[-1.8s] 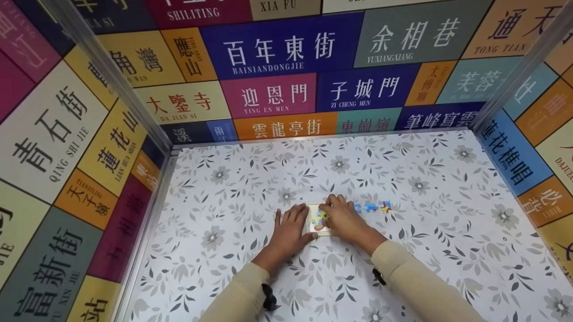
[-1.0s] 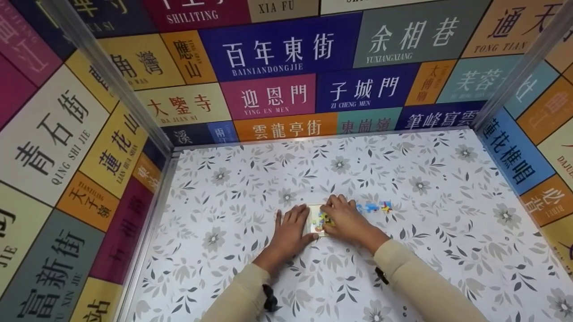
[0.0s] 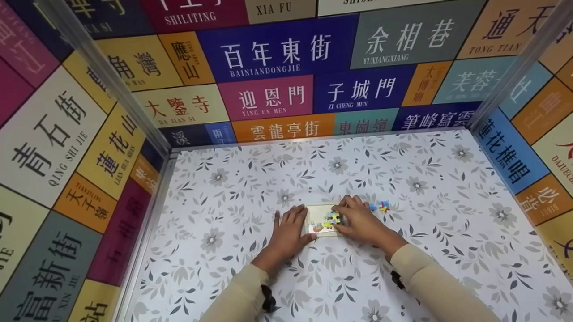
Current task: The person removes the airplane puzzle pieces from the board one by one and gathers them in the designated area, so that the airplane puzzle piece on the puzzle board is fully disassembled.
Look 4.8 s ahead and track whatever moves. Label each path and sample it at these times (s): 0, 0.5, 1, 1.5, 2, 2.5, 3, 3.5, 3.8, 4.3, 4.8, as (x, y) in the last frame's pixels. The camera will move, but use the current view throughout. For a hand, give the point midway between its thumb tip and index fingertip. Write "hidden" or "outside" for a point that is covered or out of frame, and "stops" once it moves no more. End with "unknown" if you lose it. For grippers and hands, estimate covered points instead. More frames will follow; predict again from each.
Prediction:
yellow and blue center puzzle piece: (335, 217) (356, 219) (371, 222) (371, 223) (370, 224) (370, 224) hidden hidden hidden hidden hidden
right hand: (337, 213) (359, 214) (373, 217) (374, 222) (374, 221) (375, 221) (365, 218) (348, 216) (340, 217) (335, 215) (333, 214)

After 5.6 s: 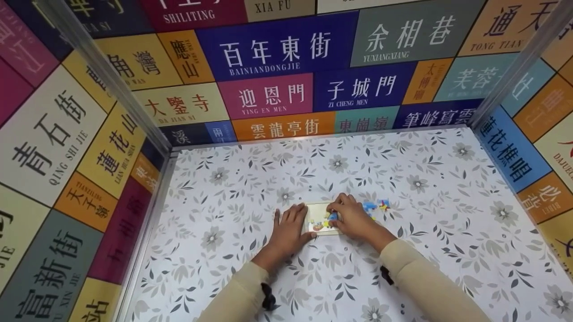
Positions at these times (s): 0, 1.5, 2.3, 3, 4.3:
blue and yellow edge puzzle piece: (333, 216) (337, 214) (355, 216) (382, 218) (388, 220)
right hand: (334, 214) (339, 210) (361, 212) (384, 214) (387, 217)

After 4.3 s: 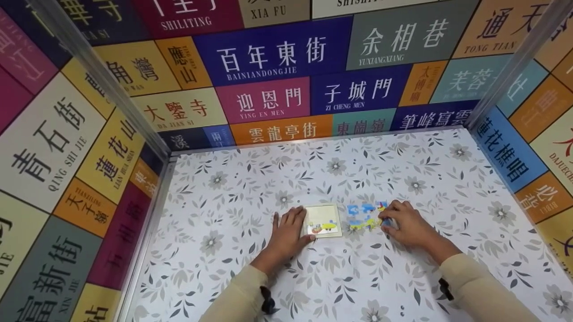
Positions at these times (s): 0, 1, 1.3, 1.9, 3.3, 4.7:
right hand: (385, 219) (353, 213) (342, 215) (329, 220) (315, 223) (315, 222)

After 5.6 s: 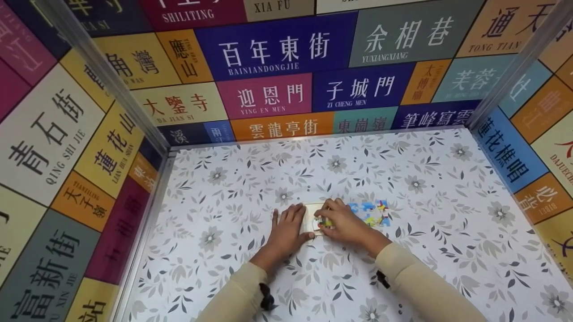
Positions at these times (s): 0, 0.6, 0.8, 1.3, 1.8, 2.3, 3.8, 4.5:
white corner puzzle piece with red patch: (321, 222) (334, 228) (344, 230) (357, 235) (358, 239) (358, 239) hidden hidden
right hand: (321, 217) (339, 222) (347, 225) (361, 231) (362, 234) (362, 234) (348, 223) (331, 222)

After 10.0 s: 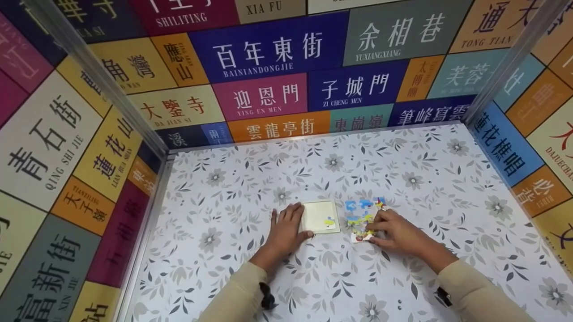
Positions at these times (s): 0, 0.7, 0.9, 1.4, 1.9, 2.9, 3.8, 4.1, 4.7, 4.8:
right hand: (373, 230) (375, 231) (375, 231) (375, 230) (374, 230) (352, 219) (332, 219) stops

